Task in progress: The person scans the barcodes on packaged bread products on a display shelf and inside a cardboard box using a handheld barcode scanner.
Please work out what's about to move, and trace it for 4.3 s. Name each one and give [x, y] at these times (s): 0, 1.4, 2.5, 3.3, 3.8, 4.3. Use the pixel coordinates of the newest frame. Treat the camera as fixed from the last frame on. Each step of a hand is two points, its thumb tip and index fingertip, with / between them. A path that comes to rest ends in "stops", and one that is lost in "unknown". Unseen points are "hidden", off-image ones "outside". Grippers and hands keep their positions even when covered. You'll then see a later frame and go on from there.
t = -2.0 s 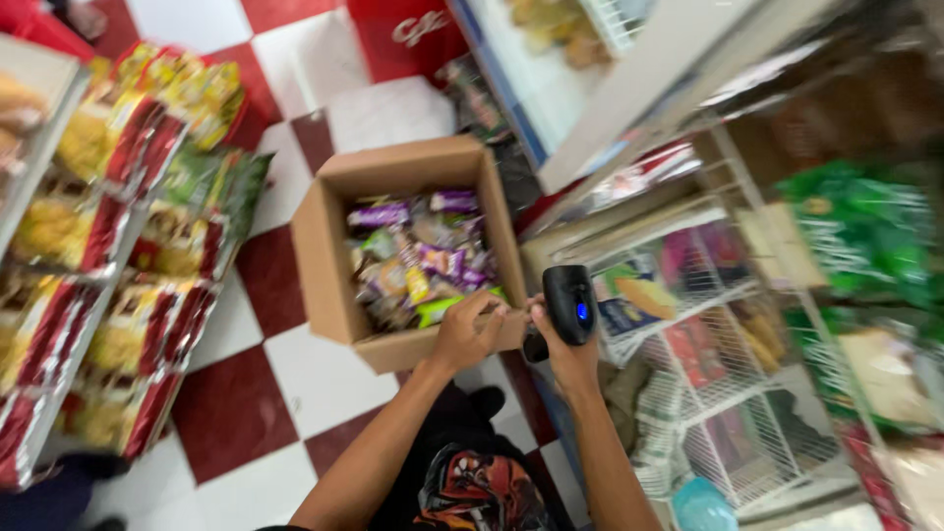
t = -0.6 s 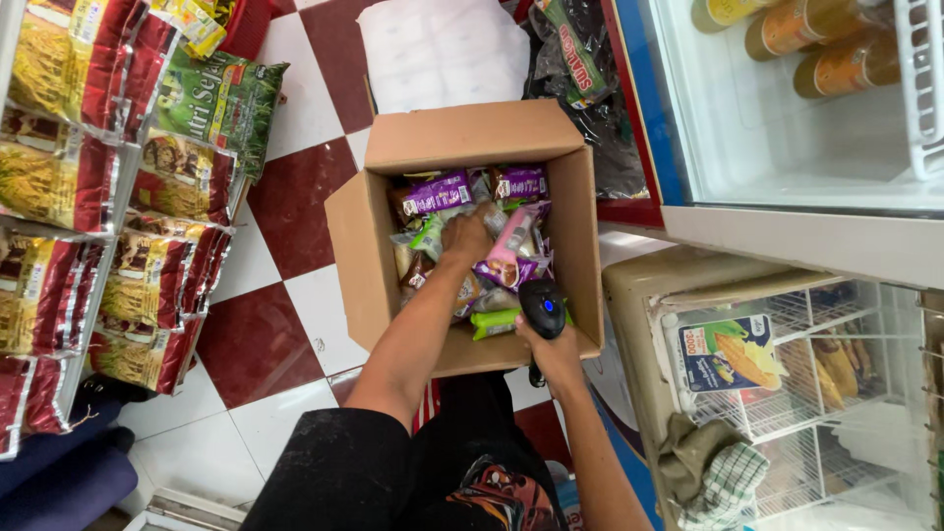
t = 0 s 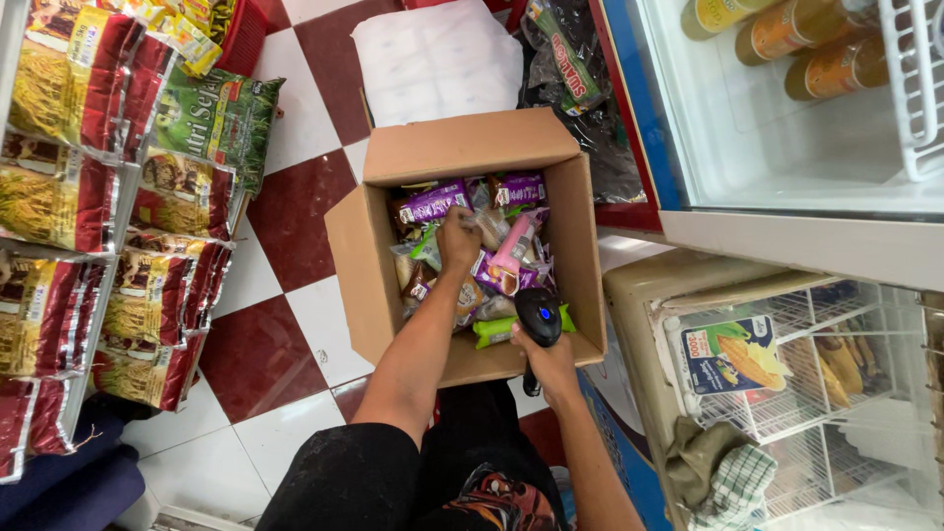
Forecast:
black handheld barcode scanner: [538, 317] outside outside outside outside outside
bread in clear and orange wrapper: [488, 227] outside outside outside outside outside
left hand: [474, 227]/[468, 215] outside/[763, 494] outside outside outside outside
right hand: [513, 329]/[515, 328] outside/[758, 506] outside outside outside outside

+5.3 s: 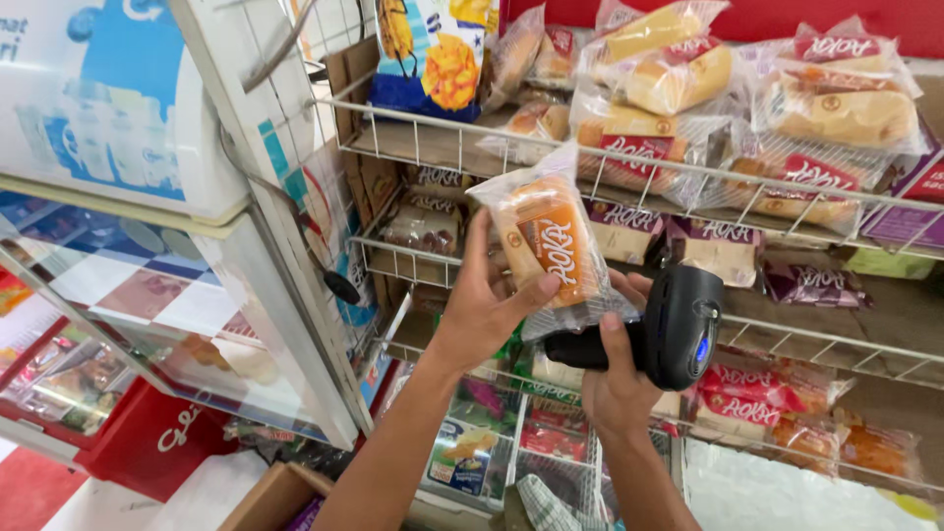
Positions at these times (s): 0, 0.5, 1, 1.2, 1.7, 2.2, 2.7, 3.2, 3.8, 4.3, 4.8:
black handheld barcode scanner: [677, 327] [634, 153] [615, 128] [599, 127] [587, 136] [465, 360] outside outside outside outside [316, 528]
bread in clear and orange wrapper: [547, 243] [539, 94] [540, 100] [536, 98] [525, 94] hidden hidden hidden hidden hidden hidden
left hand: [544, 288]/[513, 220] [538, 144]/[531, 82] [523, 106]/[503, 92] [525, 109]/[514, 110] [514, 104]/[503, 100] [404, 384]/[404, 382] outside outside outside outside outside
right hand: [606, 321]/[636, 283] [571, 166]/[594, 135] [569, 155]/[576, 146] [560, 158]/[571, 152] [545, 163]/[564, 161] [433, 378]/[434, 363] outside outside outside outside outside/[303, 526]

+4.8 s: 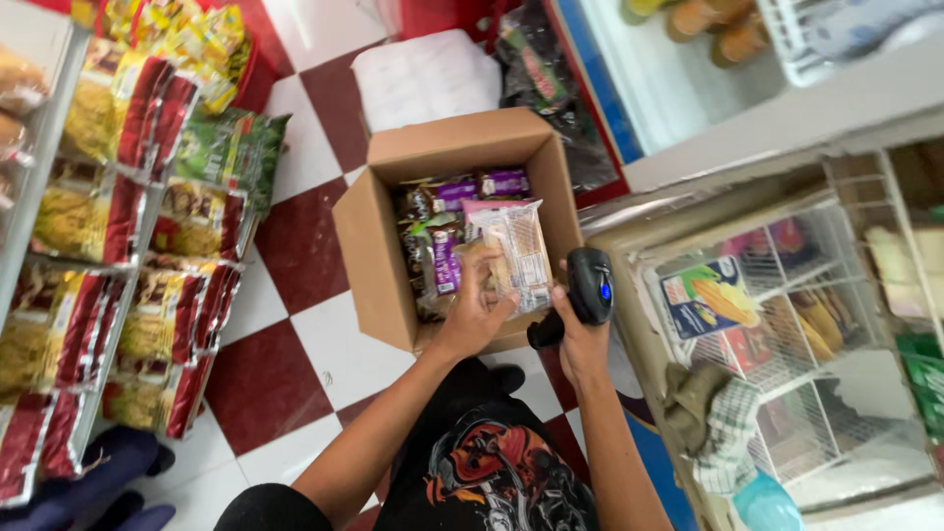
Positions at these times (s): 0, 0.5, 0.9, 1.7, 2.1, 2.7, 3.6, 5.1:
black handheld barcode scanner: [588, 286] [730, 386] [780, 450] outside outside outside hidden hidden
bread in clear and orange wrapper: [512, 255] [661, 325] [738, 392] [842, 428] [863, 438] outside hidden hidden
left hand: [516, 293]/[500, 254] [659, 374]/[675, 344] [728, 442]/[747, 400] [810, 471]/[842, 436] [811, 484]/[852, 454] outside unknown
right hand: [556, 293]/[573, 265] [678, 382]/[711, 358] [729, 430]/[760, 419] [737, 521]/[732, 501] outside outside unknown

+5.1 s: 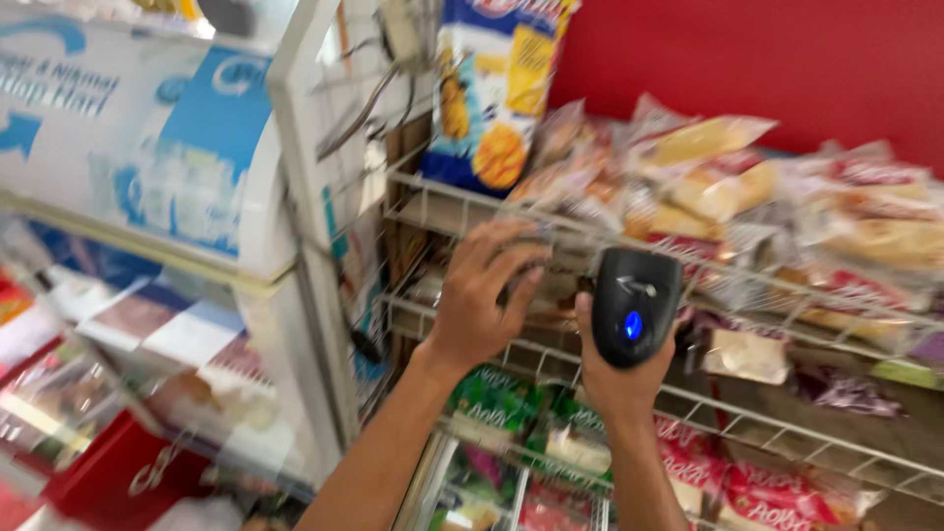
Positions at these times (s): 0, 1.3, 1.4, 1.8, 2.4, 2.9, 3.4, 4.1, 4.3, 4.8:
black handheld barcode scanner: [634, 305] outside outside outside outside outside outside outside outside outside
left hand: [539, 270]/[541, 251] outside outside outside outside outside outside outside outside outside
right hand: [583, 299]/[616, 285] outside outside outside outside outside outside outside outside outside

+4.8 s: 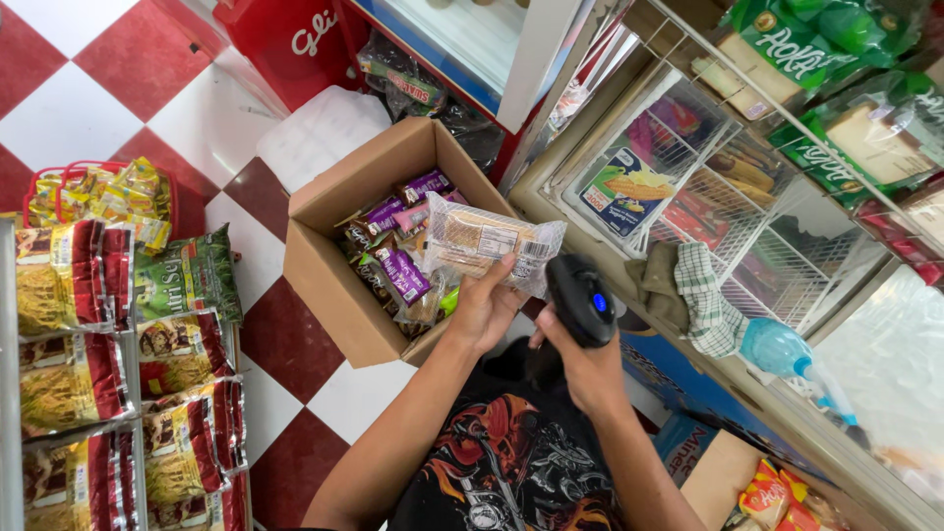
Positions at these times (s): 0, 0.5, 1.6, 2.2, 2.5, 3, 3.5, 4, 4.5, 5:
black handheld barcode scanner: [581, 301] [578, 314] [751, 303] outside hidden hidden hidden outside [516, 240] [480, 272]
bread in clear and orange wrapper: [490, 245] [512, 244] [659, 270] outside hidden hidden hidden hidden hidden hidden
left hand: [508, 258]/[518, 238] [549, 282]/[546, 258] [645, 245]/[678, 204] outside unknown
right hand: [542, 317]/[548, 302] [541, 330]/[544, 320] [710, 314]/[731, 279] outside unknown

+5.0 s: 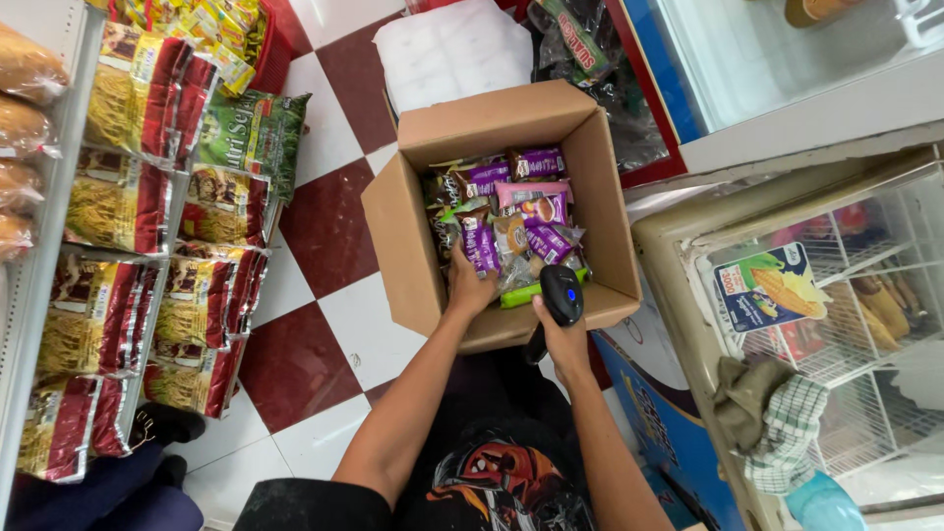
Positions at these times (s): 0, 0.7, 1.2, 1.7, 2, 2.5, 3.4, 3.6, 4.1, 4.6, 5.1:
black handheld barcode scanner: [561, 295] [558, 288] [580, 291] [666, 337] [724, 402] [808, 493] outside outside outside outside outside
bread in clear printed wrapper: [513, 267] [496, 259] [516, 254] [628, 318] [669, 386] [765, 490] outside [855, 519] outside outside outside
left hand: [493, 269]/[461, 236] [473, 239]/[450, 217] [495, 282]/[488, 266] [610, 350]/[616, 288] [641, 417]/[679, 352] [758, 459]/[763, 442] [798, 477]/[783, 468] [779, 438]/[768, 444] [792, 447]/[789, 457] [800, 456]/[802, 467] [784, 439]/[793, 444]
right hand: [535, 302]/[544, 294] [535, 293]/[535, 290] [555, 295]/[557, 288] [622, 330]/[647, 316] [677, 381]/[715, 370] [755, 464]/[791, 459] outside outside/[777, 518] outside/[734, 526] outside/[731, 523] outside

